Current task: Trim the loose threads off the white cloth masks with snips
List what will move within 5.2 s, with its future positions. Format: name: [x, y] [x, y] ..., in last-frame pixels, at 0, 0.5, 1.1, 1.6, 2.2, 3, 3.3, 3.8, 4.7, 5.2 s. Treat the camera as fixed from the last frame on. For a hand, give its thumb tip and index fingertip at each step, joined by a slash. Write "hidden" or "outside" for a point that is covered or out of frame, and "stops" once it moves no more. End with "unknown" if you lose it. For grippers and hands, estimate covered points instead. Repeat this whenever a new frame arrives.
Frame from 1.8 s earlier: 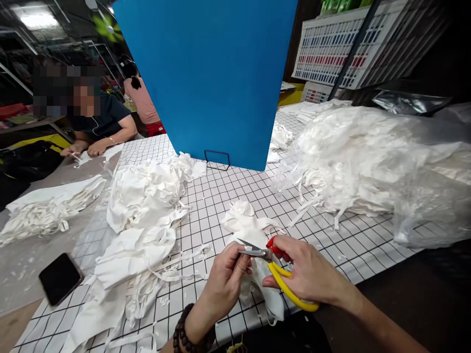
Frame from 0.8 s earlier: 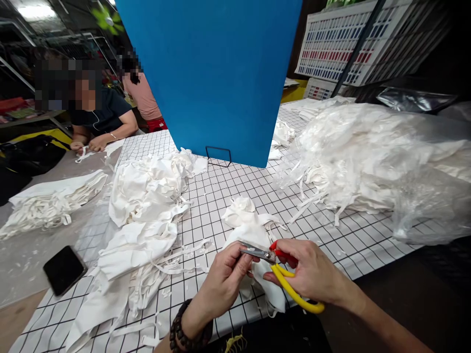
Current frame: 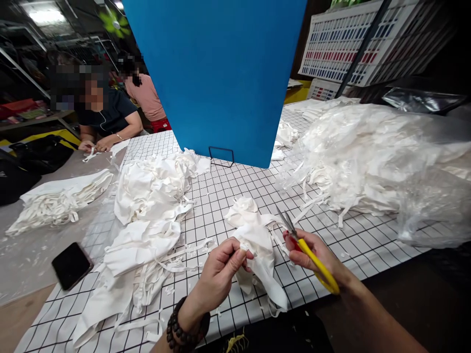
red and yellow handled snips: [297, 238] [276, 219] [261, 222] [264, 185] [278, 237] [269, 250] [271, 252] [288, 228] [339, 170] [340, 231]
white cloth mask: [259, 255] [156, 250] [151, 243] [151, 243] [151, 243] [151, 243] [151, 243] [151, 243] hidden hidden
white cloth mask: [242, 210] [242, 210] [242, 215] [255, 219] [251, 231] [244, 226] [244, 226] [247, 235] [217, 216] [220, 228]
left hand: [243, 251]/[252, 259] [100, 230]/[104, 228] [234, 218]/[233, 217] [262, 246]/[263, 257] [246, 236]/[251, 242] [248, 245]/[254, 251] [248, 247]/[254, 253] [238, 248]/[243, 256] [197, 193]/[190, 204] [265, 233]/[269, 233]
right hand: [285, 256]/[294, 254] [267, 227]/[272, 223] [262, 224]/[259, 221] [262, 192]/[260, 189] [271, 258]/[281, 246] [265, 269]/[278, 257] [267, 269]/[281, 260] [275, 241]/[283, 240] [309, 182]/[323, 183] [312, 243]/[326, 245]

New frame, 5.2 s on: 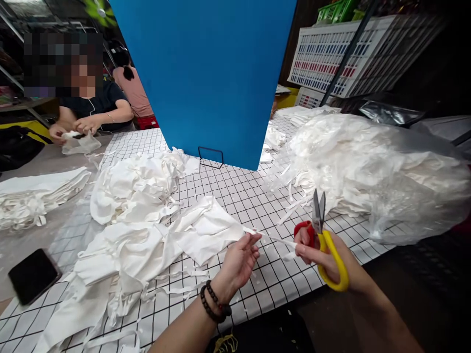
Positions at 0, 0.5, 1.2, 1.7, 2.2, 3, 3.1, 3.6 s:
red and yellow handled snips: [320, 232] [293, 256] [220, 219] [244, 226] [227, 236] [241, 252] [241, 253] [244, 256]
white cloth mask: [206, 230] [204, 231] [200, 236] [197, 233] [189, 236] stops
left hand: [252, 236]/[256, 235] [239, 241]/[241, 235] [233, 255]/[236, 254] [218, 248]/[223, 250] [211, 248]/[218, 249] [219, 253]/[225, 259] [219, 253]/[226, 260] [220, 256]/[226, 264]
right hand: [295, 245]/[308, 246] [283, 272]/[294, 268] [217, 230]/[224, 224] [229, 241]/[238, 236] [215, 249]/[223, 241] [239, 269]/[247, 255] [239, 269]/[249, 255] [240, 269]/[255, 263]

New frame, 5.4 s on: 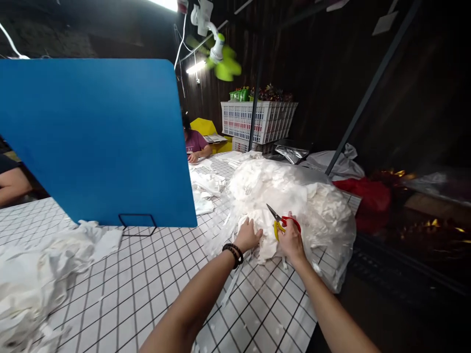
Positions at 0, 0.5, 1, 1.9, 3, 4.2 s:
red and yellow handled snips: [280, 221] [291, 221] [277, 246] [233, 297] outside outside
bunch of white cloth masks: [258, 233] [262, 238] [223, 313] [149, 334] stops
left hand: [262, 231]/[256, 221] [260, 226]/[258, 221] [216, 335]/[203, 343] [156, 295]/[148, 266] outside outside
right hand: [278, 225]/[285, 214] [284, 222]/[291, 216] [270, 249]/[271, 246] [224, 312]/[229, 302] outside outside

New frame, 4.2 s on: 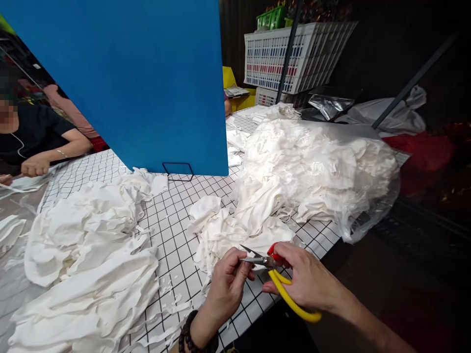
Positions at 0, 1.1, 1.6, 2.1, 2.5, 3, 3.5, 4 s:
red and yellow handled snips: [271, 264] [286, 262] [266, 252] [283, 204] [267, 236] [267, 234] [256, 242] [231, 254]
white cloth mask: [254, 245] [256, 251] [231, 263] [231, 269] [223, 263] [217, 259] [205, 259] [193, 267]
left hand: [250, 262]/[254, 265] [241, 265]/[246, 274] [185, 277]/[190, 283] [168, 275]/[169, 285] [176, 267]/[172, 264] [251, 264]/[252, 258] [173, 257]/[175, 258] [179, 285]/[190, 291]
right hand: [264, 289]/[278, 267] [274, 274]/[289, 270] [261, 263]/[265, 252] [267, 215]/[274, 213] [261, 249]/[264, 241] [272, 240]/[270, 238] [255, 251]/[252, 243] [229, 264]/[231, 258]

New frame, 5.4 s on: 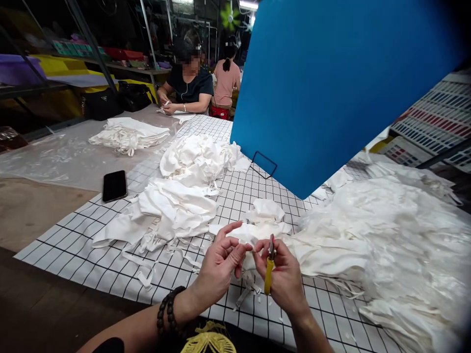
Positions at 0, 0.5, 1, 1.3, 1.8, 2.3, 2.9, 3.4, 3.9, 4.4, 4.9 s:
red and yellow handled snips: [271, 259] [278, 275] [274, 277] [273, 280] [271, 280] [326, 263] [301, 243] [371, 265] [269, 328] [253, 317] [317, 285]
white cloth mask: [247, 238] [248, 241] [246, 241] [246, 241] [245, 242] [222, 220] [185, 196] [185, 196] [185, 196] [185, 196] hidden
white cloth mask: hidden hidden hidden hidden hidden hidden [344, 251] [344, 251] [341, 255] [346, 261] [351, 259]
left hand: [245, 244]/[250, 251] [255, 260]/[260, 272] [252, 267]/[256, 279] [252, 267]/[255, 280] [252, 268]/[255, 281] [191, 177]/[196, 181] [235, 224]/[237, 215] [242, 236]/[240, 236] [317, 283]/[304, 291] [302, 288]/[292, 291] [302, 276]/[295, 280]
right hand: [254, 253]/[261, 252] [271, 293]/[284, 282] [270, 293]/[281, 283] [267, 294]/[282, 290] [265, 291]/[283, 291] [307, 264]/[314, 273] [290, 245]/[295, 242] [340, 257]/[349, 266] [283, 337]/[283, 331] [268, 331]/[263, 322] [305, 287]/[308, 279]

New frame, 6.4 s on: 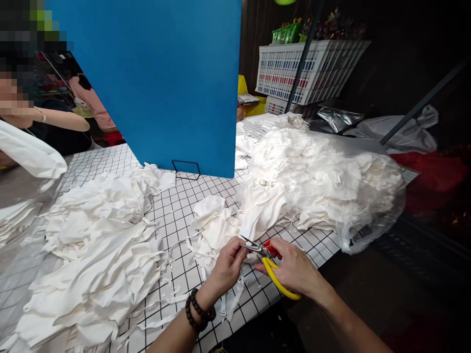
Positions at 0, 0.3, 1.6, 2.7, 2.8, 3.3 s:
red and yellow handled snips: [266, 254] [264, 255] [241, 219] [228, 248] [238, 242] [263, 240]
white cloth mask: [261, 213] [261, 212] [181, 257] [97, 278] stops
left hand: [248, 247]/[252, 254] [248, 248]/[252, 255] [97, 290]/[102, 296] [200, 268]/[198, 253] [209, 262]/[210, 265] [191, 270]/[192, 271]
right hand: [260, 266]/[271, 258] [260, 266]/[267, 259] [237, 228]/[237, 220] [227, 256]/[228, 251] [232, 255]/[238, 248] [249, 249]/[257, 244]

